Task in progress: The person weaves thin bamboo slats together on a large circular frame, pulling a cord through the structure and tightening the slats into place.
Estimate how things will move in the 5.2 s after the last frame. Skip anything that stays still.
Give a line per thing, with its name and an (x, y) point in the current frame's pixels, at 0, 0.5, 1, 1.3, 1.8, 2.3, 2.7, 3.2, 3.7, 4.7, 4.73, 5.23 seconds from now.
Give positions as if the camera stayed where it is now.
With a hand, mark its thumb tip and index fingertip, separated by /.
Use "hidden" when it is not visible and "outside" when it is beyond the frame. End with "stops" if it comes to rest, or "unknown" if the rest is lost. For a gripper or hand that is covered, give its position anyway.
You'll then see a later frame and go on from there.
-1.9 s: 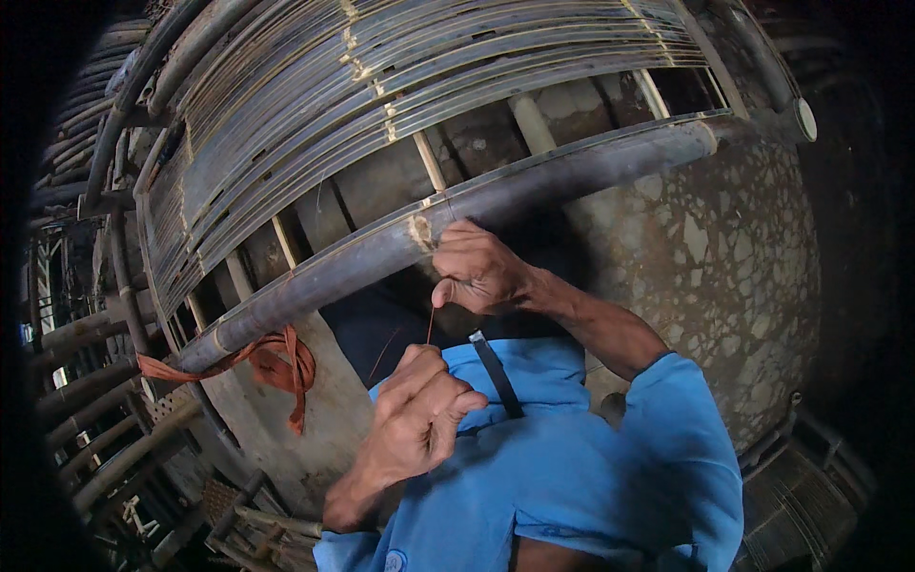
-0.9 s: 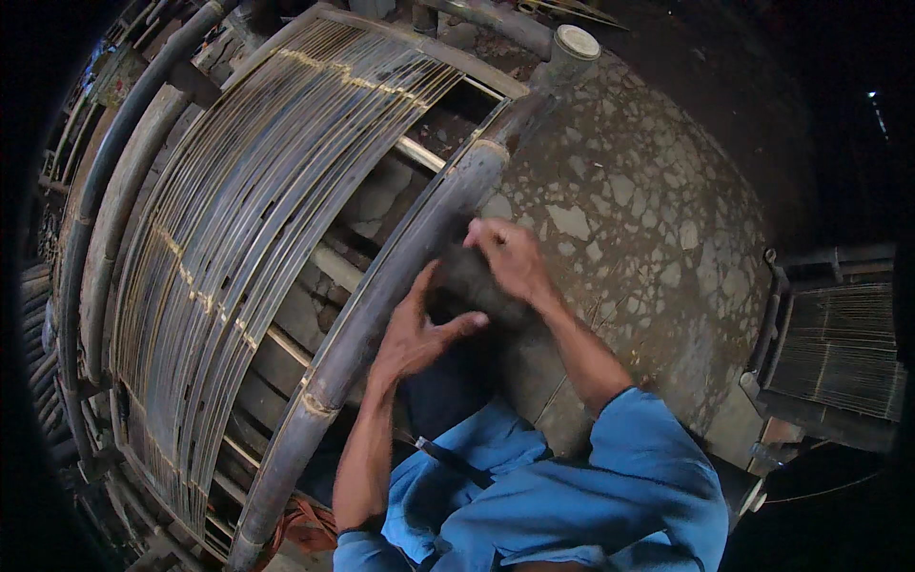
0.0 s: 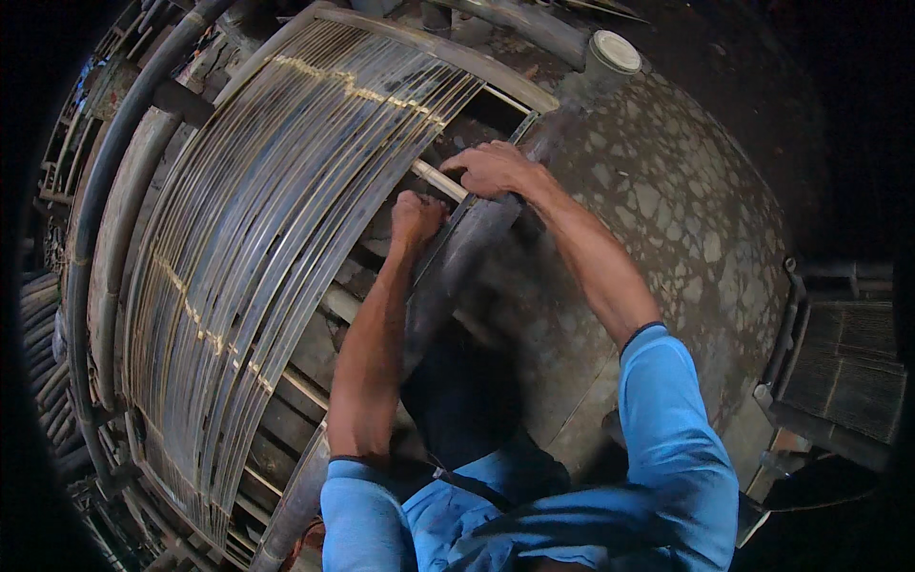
thin orange cord: (450, 203) (473, 195) (417, 399) (461, 383) (457, 350) (458, 316) (480, 380) hidden hidden (489, 278) (484, 307) (400, 239)
thin bamboo slat: (257, 418) (257, 418) (257, 418) (257, 418) (257, 418) (257, 418) (257, 418) (262, 405) (301, 438) (290, 446) stops
left hand: (434, 198)/(429, 203) (486, 197)/(470, 173) (151, 436)/(140, 424) (168, 552)/(156, 549) (458, 405)/(481, 399) outside/(434, 567) outside (274, 426)/(256, 412) (305, 433)/(295, 439) (495, 376)/(465, 332) (508, 376)/(481, 328) (346, 290)/(348, 299)
right hand: (467, 181)/(445, 171) (502, 178)/(491, 179) (619, 362)/(584, 366) (594, 336)/(574, 333) (468, 540)/(465, 541) (470, 356)/(487, 343) (464, 301)/(474, 289) (373, 210)/(361, 204) (467, 131)/(480, 126) (483, 298)/(483, 309) (481, 301)/(481, 303) (492, 161)/(479, 148)

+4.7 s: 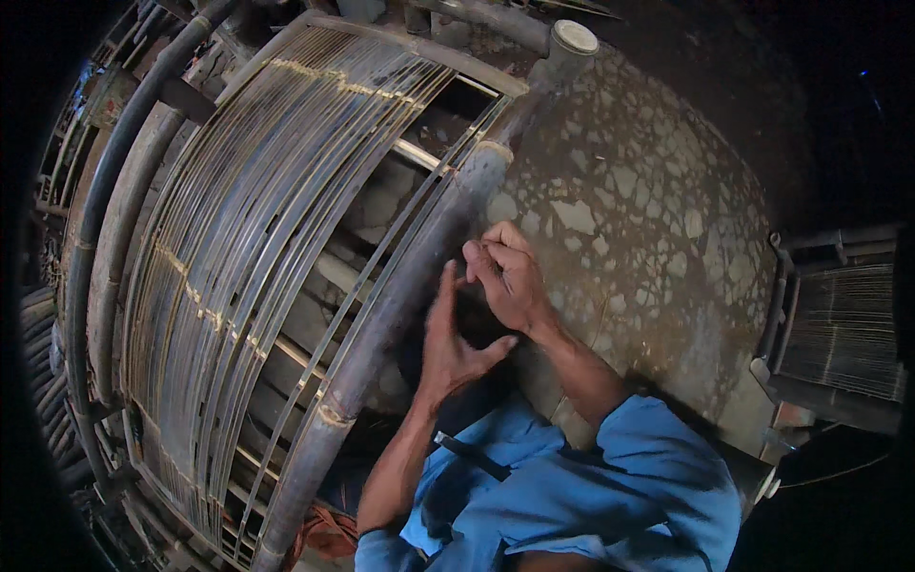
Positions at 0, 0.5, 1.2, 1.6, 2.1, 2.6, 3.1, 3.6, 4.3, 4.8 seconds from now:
thin orange cord: (467, 257) (391, 208) (438, 153) (451, 282) (420, 364) (418, 184) (445, 167) (462, 160) (573, 209) hidden
left hand: (495, 329)/(467, 283) (343, 262)/(345, 271) (440, 162)/(423, 146) (303, 313)/(293, 316) (153, 502)/(140, 491) (386, 173)/(386, 190) (430, 174)/(446, 184) (442, 174)/(438, 197) (382, 407)/(370, 427) (366, 424)/(383, 409)
right hand: (464, 253)/(466, 261) (470, 140)/(459, 131) (453, 151)/(451, 151) (606, 251)/(592, 255) (567, 274)/(569, 274) (462, 173)/(467, 155) (476, 133)/(463, 148) (505, 120)/(489, 134) (585, 203)/(591, 210) (402, 381)/(391, 351)

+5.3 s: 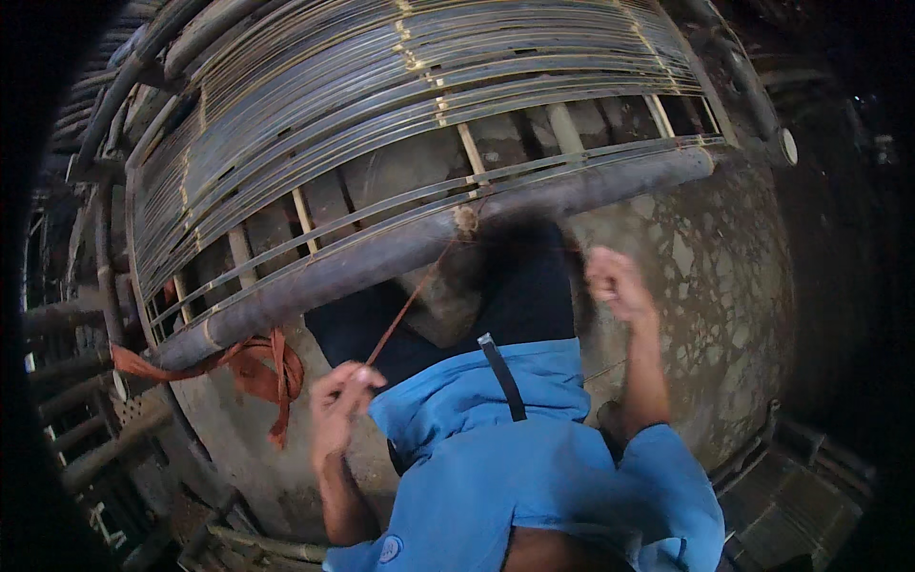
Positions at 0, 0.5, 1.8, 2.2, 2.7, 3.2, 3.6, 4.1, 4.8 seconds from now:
thin orange cord: (415, 297) (352, 274) (428, 198) (488, 164) (598, 198) (475, 272) (487, 283) (501, 264) (470, 264)
thin bamboo slat: (389, 204) (389, 204) (389, 204) (389, 204) (389, 204) (389, 204) (389, 204) (436, 200) (396, 211)
left hand: (364, 372)/(377, 382) (139, 405)/(152, 400) (416, 179)/(403, 176) (492, 156)/(478, 143) (192, 276)/(183, 289) (210, 350)/(197, 330) (240, 248)/(236, 253) (170, 296)/(170, 302) (365, 271)/(344, 273)
right hand: (601, 260)/(601, 270) (706, 236)/(712, 230) (499, 152)/(487, 136) (497, 151)/(497, 148) (659, 181)/(654, 200) (412, 425)/(411, 425) (473, 379)/(475, 374) (503, 362)/(499, 362) (398, 462)/(397, 454)

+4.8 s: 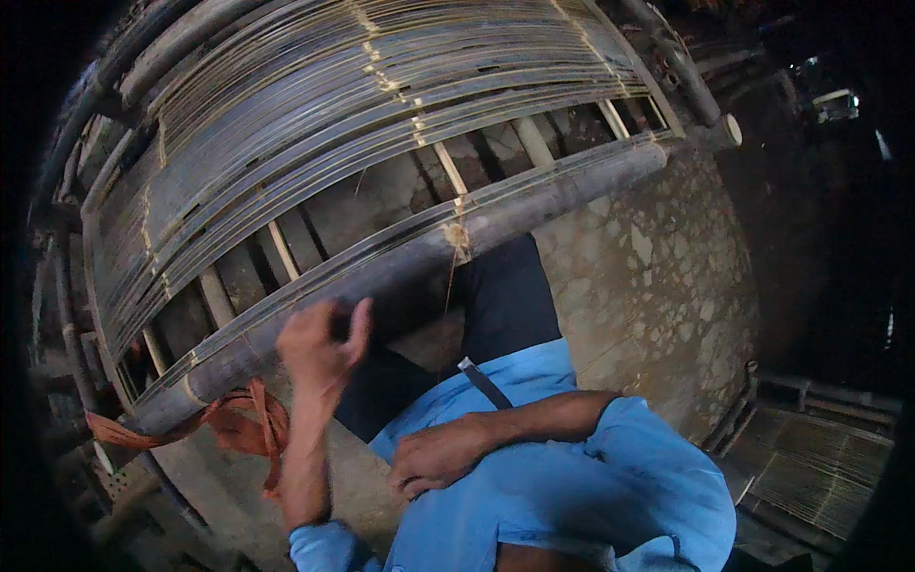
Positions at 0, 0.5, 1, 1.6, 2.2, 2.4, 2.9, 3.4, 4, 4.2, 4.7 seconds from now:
thin orange cord: (450, 283) (452, 288) (519, 248) (458, 301) (431, 315) (515, 280) (575, 294) hidden hidden hidden hidden
thin orange cord: hidden hidden hidden hidden hidden hidden hidden (327, 329) (491, 341) (500, 340) (223, 416)
left hand: (350, 305)/(327, 311) (454, 223)/(445, 241) (528, 324)/(502, 370) (499, 386)/(475, 414) (439, 331)/(383, 306) (559, 387)/(514, 290) (249, 536)/(250, 540) (268, 368)/(251, 386) (284, 309)/(284, 299) (279, 308)/(275, 298) (186, 507)/(180, 493)
right hand: (420, 495)/(416, 487) (477, 181)/(485, 180) (474, 190)/(478, 188) (447, 270)/(466, 248) (487, 327)/(505, 308) (522, 343)/(527, 321) (645, 205)/(648, 187) (399, 303)/(408, 311) (637, 297)/(643, 287) (640, 282)/(658, 259) (472, 208)/(475, 185)

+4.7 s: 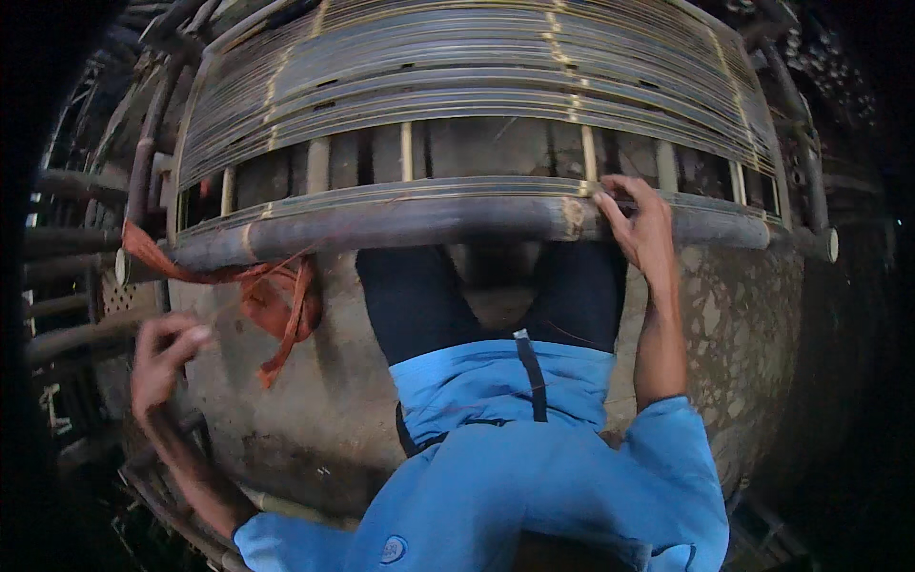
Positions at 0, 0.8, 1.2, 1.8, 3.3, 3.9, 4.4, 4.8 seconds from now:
thin orange cord: (265, 279) (406, 218) (418, 158) (299, 227) (361, 322) (383, 218) stops
thin orange cord: hidden hidden hidden hidden hidden (242, 263) (155, 371) (238, 220)
left hand: (182, 341)/(183, 326) (396, 167)/(391, 152) (385, 150)/(389, 111) (161, 379)/(161, 394) (245, 409)/(265, 435) (248, 272)/(229, 264) (109, 420)/(104, 405) (215, 205)/(214, 198)
right hand: (600, 196)/(609, 179) (418, 173)/(417, 164) (425, 143)/(420, 154) (489, 98)/(490, 98) (388, 255)/(413, 255) (358, 303)/(353, 287) (296, 207)/(294, 194) (249, 203)/(254, 190)

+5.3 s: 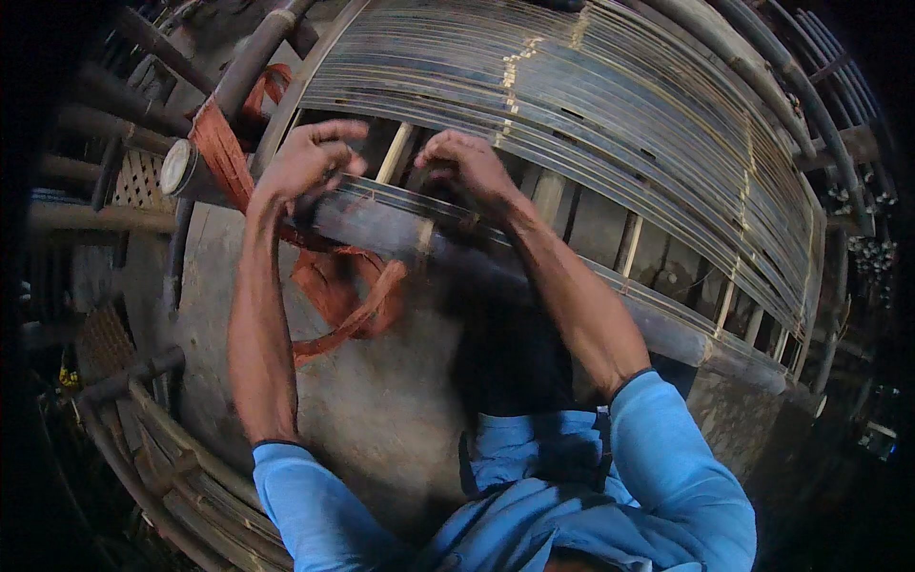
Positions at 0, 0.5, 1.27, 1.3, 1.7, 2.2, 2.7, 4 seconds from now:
thin orange cord: (379, 160) (343, 163) (337, 220) (335, 226) (332, 255) (360, 232) (290, 291) hidden
thin bamboo slat: (692, 247) (692, 247) (692, 247) (692, 247) (692, 247) (692, 247) (692, 247) (662, 267)
left hand: (345, 155)/(356, 132) (192, 237)/(182, 219) (294, 251)/(260, 250) (309, 242)/(284, 241) (301, 374)/(296, 376) (331, 261)/(341, 270) (210, 326)/(236, 359) (521, 229)/(527, 191)
right hand: (432, 149)/(422, 158) (498, 122)/(491, 118) (463, 214)/(471, 206) (461, 214)/(468, 208) (466, 217)/(468, 215) (376, 215)/(376, 182) (311, 248)/(341, 237) (675, 270)/(687, 254)

